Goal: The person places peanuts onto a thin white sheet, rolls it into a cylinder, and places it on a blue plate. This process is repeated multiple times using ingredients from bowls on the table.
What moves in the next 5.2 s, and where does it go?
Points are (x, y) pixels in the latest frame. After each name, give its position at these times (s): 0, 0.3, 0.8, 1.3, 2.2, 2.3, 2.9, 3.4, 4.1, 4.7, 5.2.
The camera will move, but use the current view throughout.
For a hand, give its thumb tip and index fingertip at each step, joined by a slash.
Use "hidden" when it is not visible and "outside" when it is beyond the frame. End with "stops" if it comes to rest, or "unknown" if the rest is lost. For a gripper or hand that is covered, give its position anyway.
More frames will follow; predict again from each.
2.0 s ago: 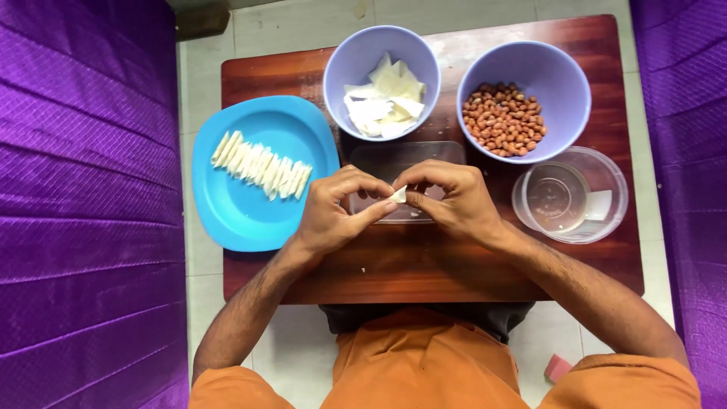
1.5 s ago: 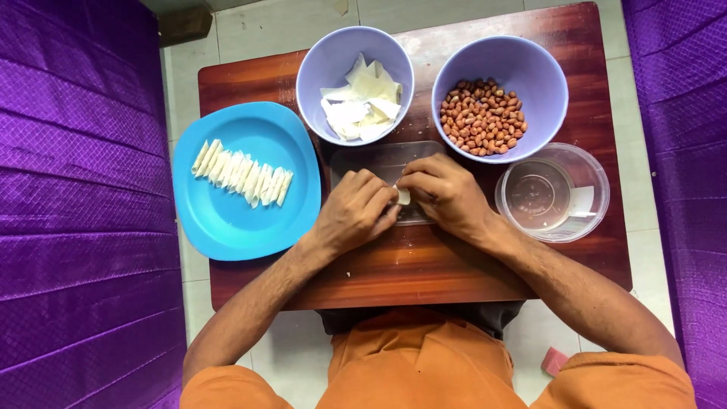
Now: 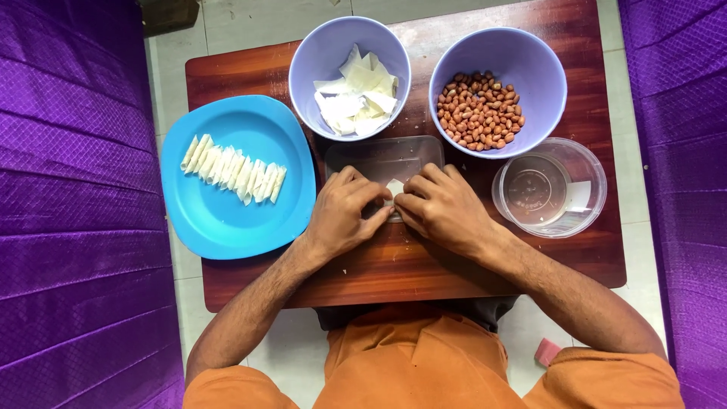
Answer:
thin white sheet rolled into a cylinder: (394, 191) (393, 191) (394, 191) (391, 190) (387, 185) (387, 184) (386, 186) (393, 187) (375, 197) (388, 198) (393, 193)
left hand: (388, 207)/(389, 197) (389, 202)/(388, 200) (388, 200)/(384, 197) (388, 199)/(386, 199) (385, 190)/(384, 187) (384, 190)/(383, 188) (383, 186)/(381, 185) (390, 195)/(393, 190) (381, 199)/(366, 165) (383, 202)/(384, 195) (388, 200)/(387, 194)
right hand: (400, 202)/(404, 202) (399, 205)/(407, 204) (398, 203)/(403, 200) (401, 198)/(402, 197) (397, 190)/(393, 185) (398, 190)/(393, 185) (397, 190)/(393, 182) (400, 192)/(390, 187) (395, 204)/(388, 192) (396, 197)/(394, 194) (392, 208)/(390, 189)

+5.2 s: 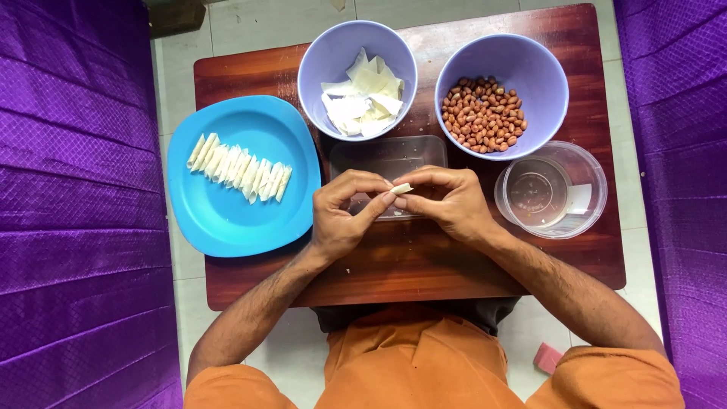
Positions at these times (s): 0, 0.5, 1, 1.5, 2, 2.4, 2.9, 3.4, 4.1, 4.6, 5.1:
thin white sheet rolled into a cylinder: (400, 190) (388, 195) (362, 218) (292, 216) (266, 197) hidden hidden hidden (275, 194) stops
left hand: (395, 196)/(394, 191) (399, 203)/(392, 196) (370, 220)/(363, 210) (293, 218)/(287, 215) (256, 207)/(251, 204) (260, 197)/(257, 196) (261, 192)/(260, 192) (269, 184)/(264, 187) (331, 115)/(331, 100) (354, 116)/(365, 94) (302, 74)/(308, 67)
right hand: (398, 205)/(397, 187) (398, 195)/(394, 189) (373, 214)/(371, 213) (308, 216)/(292, 206) (278, 179)/(283, 184) (271, 176)/(274, 176) (278, 175)/(282, 177) (283, 178)/(285, 177) (385, 91)/(389, 77) (374, 61)/(379, 53) (377, 103)/(367, 83)

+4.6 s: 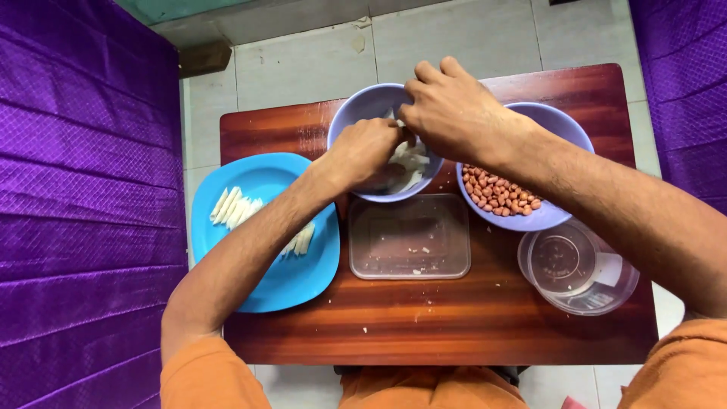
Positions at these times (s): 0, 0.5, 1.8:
thin white sheet: hidden (373, 140) (392, 146)
left hand: (390, 169)/(402, 148) (343, 133)/(350, 127) (375, 144)/(374, 138)
right hand: (415, 122)/(420, 113) (413, 155)/(404, 137) (413, 150)/(405, 141)

